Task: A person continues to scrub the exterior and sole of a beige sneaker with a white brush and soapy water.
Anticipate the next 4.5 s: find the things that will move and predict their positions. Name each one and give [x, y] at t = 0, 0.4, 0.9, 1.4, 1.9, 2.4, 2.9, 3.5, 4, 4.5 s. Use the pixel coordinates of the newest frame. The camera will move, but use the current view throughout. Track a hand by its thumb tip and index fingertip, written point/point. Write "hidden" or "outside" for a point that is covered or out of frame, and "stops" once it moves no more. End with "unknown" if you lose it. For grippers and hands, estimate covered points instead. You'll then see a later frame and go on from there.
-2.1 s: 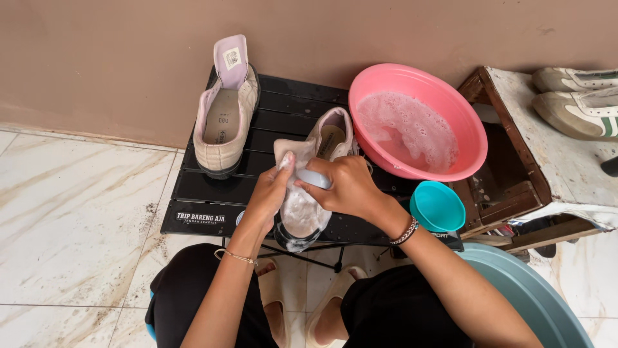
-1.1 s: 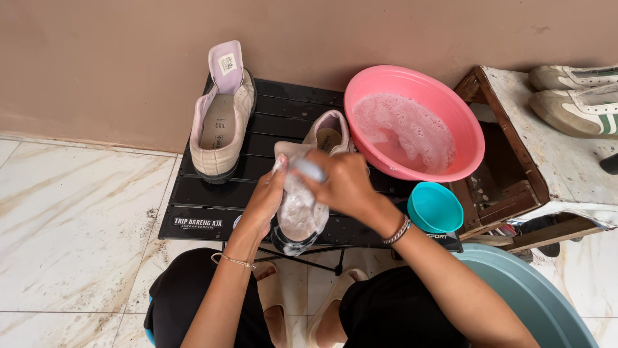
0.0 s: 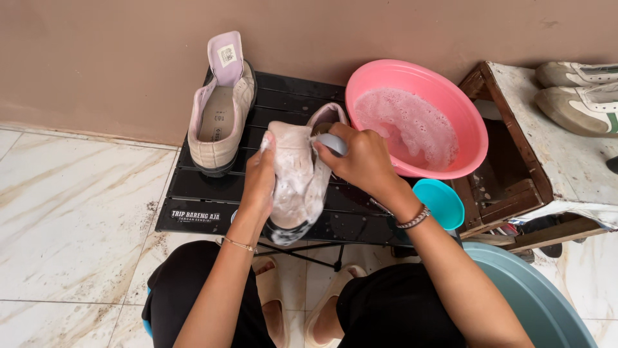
beige sneaker with black sole: [302, 176] [303, 175] [301, 172] [304, 165] [303, 165] [302, 163] [303, 156] [304, 163] stops
white scrub brush: [330, 145] [290, 211] [292, 184] [284, 194] [302, 192] [312, 167] [302, 188] [314, 167] [304, 186] [316, 171]
left hand: [274, 134]/[285, 137] [281, 142]/[290, 148] [265, 199]/[247, 199] [260, 188]/[259, 195] [265, 192]/[260, 197] [272, 188]/[262, 181] [268, 186]/[268, 186] [269, 189]/[260, 183] [274, 204]/[264, 194] [275, 195]/[265, 190]
right hand: [318, 145]/[331, 142] [287, 220]/[287, 213] [292, 194]/[292, 180] [277, 201]/[276, 192] [289, 193]/[287, 183] [308, 172]/[312, 161] [287, 201]/[291, 190] [304, 175]/[310, 164] [291, 194]/[294, 189] [309, 180]/[312, 165]

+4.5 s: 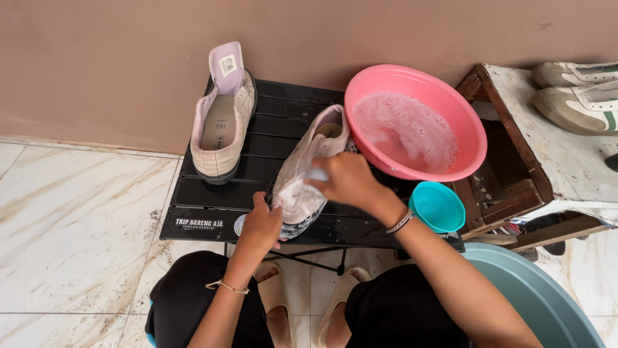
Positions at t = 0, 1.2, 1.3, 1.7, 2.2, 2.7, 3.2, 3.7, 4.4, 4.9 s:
beige sneaker with black sole: [307, 172] [298, 164] [297, 161] [300, 170] [302, 173] [307, 174] [310, 180] [312, 180] [305, 172] [298, 176]
white scrub brush: [317, 176] [333, 148] [325, 156] [310, 176] [319, 174] [316, 172] [326, 157] [313, 168] [316, 179] [331, 158]
left hand: [277, 201]/[267, 197] [302, 182]/[299, 171] [297, 182]/[299, 167] [282, 177]/[291, 164] [291, 179]/[296, 169] [294, 186]/[303, 170] [300, 193]/[305, 181] [302, 201]/[307, 187] [282, 176]/[290, 166] [282, 174]/[288, 165]
right hand: [311, 185]/[313, 171] [322, 152]/[330, 149] [314, 165]/[319, 160] [293, 183]/[297, 179] [306, 184]/[308, 179] [305, 180]/[311, 173] [317, 165]/[322, 158] [301, 175]/[309, 168] [304, 186]/[311, 181] [322, 163]/[329, 159]

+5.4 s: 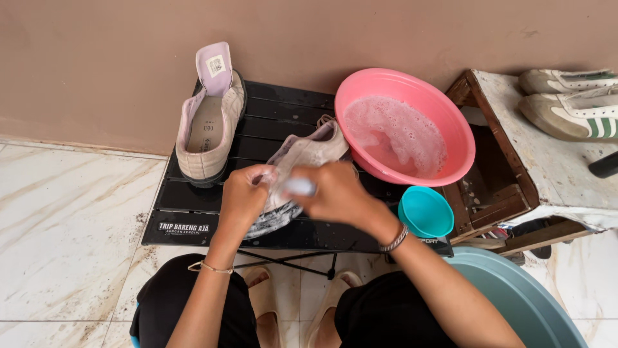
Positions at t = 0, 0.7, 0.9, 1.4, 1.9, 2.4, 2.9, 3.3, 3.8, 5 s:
beige sneaker with black sole: [289, 178] [296, 190] [294, 188] [289, 184] [279, 190] [276, 190] [270, 191] [272, 189] stops
white scrub brush: [298, 187] [334, 147] [370, 126] [375, 137] [315, 152] [303, 181] [314, 159] [294, 180] [311, 158] [313, 175]
left hand: [271, 178]/[280, 169] [293, 201]/[288, 194] [292, 206]/[288, 194] [286, 191]/[280, 186] [283, 183]/[292, 175] [273, 186]/[284, 178] [271, 186]/[280, 178] [274, 191]/[280, 177] [271, 187]/[277, 174] [270, 201]/[267, 187]
right hand: [288, 195]/[294, 188] [325, 148]/[334, 144] [359, 129]/[371, 123] [364, 135]/[370, 128] [305, 154]/[315, 148] [292, 189]/[295, 178] [309, 161]/[314, 160] [278, 187]/[282, 185] [305, 163]/[310, 158] [303, 183]/[307, 173]

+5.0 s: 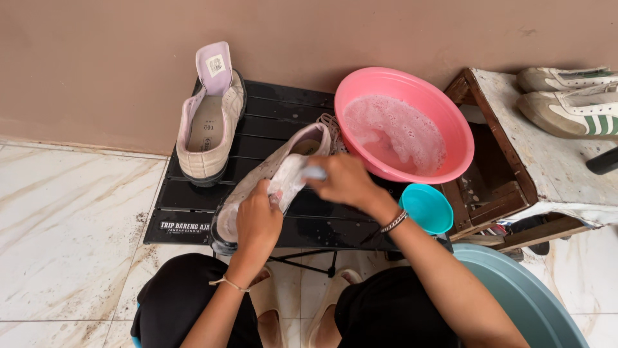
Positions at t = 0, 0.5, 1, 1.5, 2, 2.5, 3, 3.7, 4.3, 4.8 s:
beige sneaker with black sole: [275, 186] [282, 180] [282, 192] [281, 191] [279, 199] [332, 174] [299, 172] [301, 161] [295, 165] [300, 173]
white scrub brush: [314, 173] [320, 162] [333, 163] [330, 164] [318, 169] [352, 138] [340, 142] [291, 215] [294, 200] [305, 188]
left hand: [271, 199]/[267, 185] [267, 180]/[270, 169] [280, 182]/[278, 178] [280, 182]/[281, 177] [293, 191]/[296, 186] [299, 185]/[284, 192] [299, 187]/[299, 199] [280, 174]/[263, 187] [278, 169]/[265, 184] [284, 181]/[264, 185]
right hand: [304, 181]/[308, 171] [312, 169]/[314, 163] [323, 172]/[324, 165] [324, 172]/[327, 164] [312, 195]/[309, 175] [332, 152]/[343, 146] [332, 142]/[333, 148] [285, 225]/[277, 216] [283, 208]/[282, 208] [293, 200]/[293, 196]

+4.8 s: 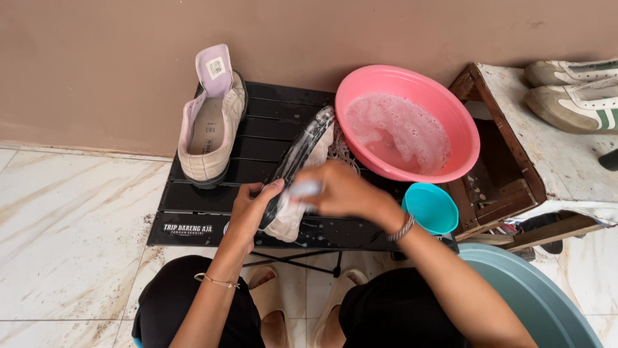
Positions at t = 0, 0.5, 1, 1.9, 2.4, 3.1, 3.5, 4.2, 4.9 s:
white scrub brush: [305, 189] [304, 180] [304, 193] [295, 201] [313, 173] [311, 180] [376, 122] [305, 179] [294, 188]
left hand: [285, 182]/[266, 187] [280, 176]/[271, 191] [280, 180]/[271, 192] [279, 178]/[271, 189] [280, 178]/[270, 187] [276, 173]/[269, 185] [290, 177]/[276, 185] [281, 180]/[264, 187] [276, 177]/[269, 191]
right hand: [293, 201]/[293, 197] [291, 190]/[292, 184] [289, 204]/[285, 199] [281, 212]/[278, 209] [298, 180]/[301, 176] [291, 186]/[291, 181] [367, 120]/[379, 108] [295, 188]/[289, 175] [281, 196]/[278, 184]

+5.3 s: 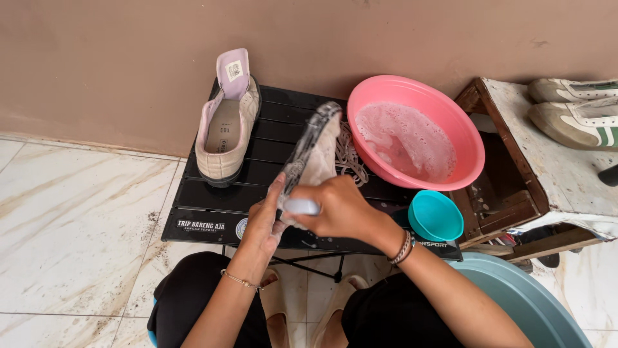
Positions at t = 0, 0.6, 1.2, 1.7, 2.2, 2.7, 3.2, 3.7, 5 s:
white scrub brush: [300, 206] [314, 185] [319, 177] [314, 191] [316, 191] [315, 186] [311, 203] [331, 168] [312, 192]
right hand: [294, 212]/[290, 206] [305, 191]/[306, 185] [302, 184]/[302, 179] [304, 200]/[306, 190] [302, 201]/[307, 196] [299, 190]/[307, 189] [294, 215]/[296, 206] [320, 173]/[325, 169] [297, 202]/[300, 196]

